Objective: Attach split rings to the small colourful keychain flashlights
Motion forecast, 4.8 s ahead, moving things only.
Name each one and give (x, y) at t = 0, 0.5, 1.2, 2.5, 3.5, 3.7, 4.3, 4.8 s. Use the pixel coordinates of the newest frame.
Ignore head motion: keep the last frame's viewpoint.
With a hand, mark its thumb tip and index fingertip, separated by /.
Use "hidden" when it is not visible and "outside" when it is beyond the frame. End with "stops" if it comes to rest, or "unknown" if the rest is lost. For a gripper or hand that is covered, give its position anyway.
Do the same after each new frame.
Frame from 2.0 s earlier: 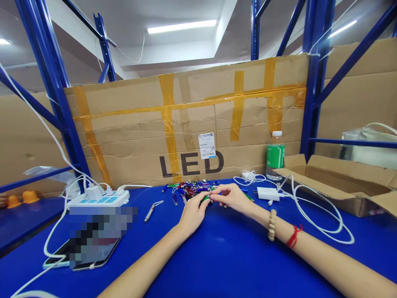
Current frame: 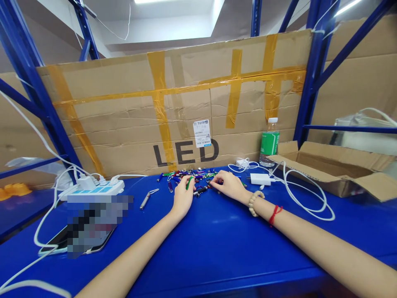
green keychain flashlight: (189, 183) (184, 182) (186, 182) (192, 184) (196, 188) (196, 186) (194, 183) (198, 187)
left hand: (194, 178)/(196, 179) (190, 176)/(193, 178) (192, 177)/(195, 177) (198, 184)/(201, 177) (201, 188)/(200, 190) (201, 186)/(202, 185) (198, 183)/(202, 179) (201, 188)/(204, 189)
right hand: (212, 181)/(214, 185) (205, 184)/(202, 178) (201, 186)/(199, 186) (200, 182)/(197, 179) (202, 186)/(205, 190) (202, 183)/(204, 188) (201, 181)/(200, 180) (204, 187)/(204, 187)

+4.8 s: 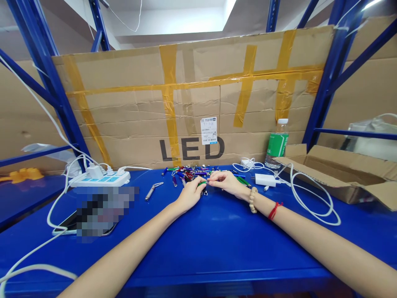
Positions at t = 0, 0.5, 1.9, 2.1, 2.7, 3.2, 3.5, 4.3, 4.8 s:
green keychain flashlight: (202, 183) (202, 185) (186, 175) stops
left hand: (205, 184)/(208, 185) (206, 185)/(209, 186) (190, 173)/(192, 173) (193, 174)/(192, 173) (194, 179)/(192, 178) stops
right hand: (208, 183)/(208, 183) (208, 183)/(212, 186) (218, 177)/(215, 169) (214, 179)/(211, 172) (214, 182)/(210, 177) (216, 182)/(212, 180) (215, 181)/(212, 181) (214, 182)/(215, 185) (214, 184)/(216, 185)

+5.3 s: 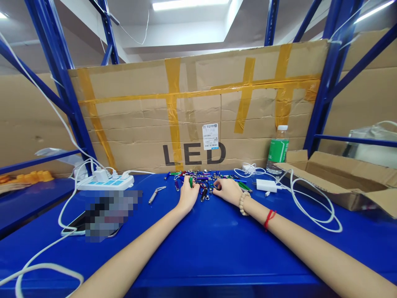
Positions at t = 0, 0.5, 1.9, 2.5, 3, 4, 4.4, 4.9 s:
green keychain flashlight: (191, 182) (191, 182) (191, 182) (194, 182) (197, 183) (202, 182) (200, 182) (197, 182)
left hand: (196, 185)/(195, 183) (196, 185)/(194, 183) (198, 181)/(195, 183) (201, 179)/(198, 183) (202, 181)/(202, 184) (207, 182)/(208, 180) (205, 181)/(206, 179) (202, 180)/(203, 177)
right hand: (214, 189)/(215, 186) (212, 188)/(213, 184) (209, 181)/(206, 180) (203, 190)/(201, 186) (204, 189)/(205, 191) (210, 177)/(205, 172) (209, 178)/(204, 173) (210, 179)/(206, 168)

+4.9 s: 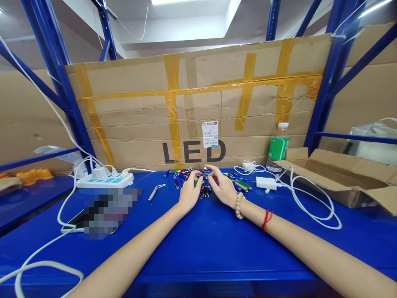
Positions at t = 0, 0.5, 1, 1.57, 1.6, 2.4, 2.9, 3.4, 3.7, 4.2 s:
green keychain flashlight: (197, 180) (187, 178) (180, 173) (174, 181) (173, 181) (165, 192) stops
left hand: (202, 178)/(203, 175) (191, 177)/(192, 175) (183, 181)/(186, 172) (172, 188)/(174, 188) (172, 188)/(174, 188) (193, 186)/(200, 181) (192, 190)/(201, 184) (200, 185)/(200, 184) (204, 182)/(201, 183) (210, 183)/(204, 189)
right hand: (210, 176)/(205, 166) (209, 180)/(204, 172) (208, 181)/(203, 175) (209, 182)/(204, 179) (209, 182)/(204, 180) (202, 188)/(203, 187) (214, 185)/(212, 177) (212, 187)/(208, 178) (212, 186)/(209, 180) (215, 184)/(212, 180)

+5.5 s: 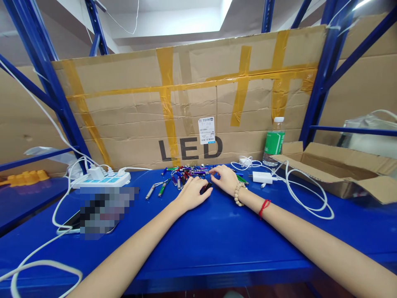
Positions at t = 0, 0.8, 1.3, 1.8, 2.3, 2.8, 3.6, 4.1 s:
black keychain flashlight: (205, 188) (200, 179) stops
left hand: (212, 189)/(206, 194) (201, 181)/(202, 180) stops
right hand: (213, 176)/(209, 174) (204, 178)/(199, 174) (209, 174)/(205, 167) (208, 183)/(206, 173) (207, 183)/(203, 178) (208, 183)/(204, 177) (208, 182)/(208, 182) (207, 180)/(207, 181)

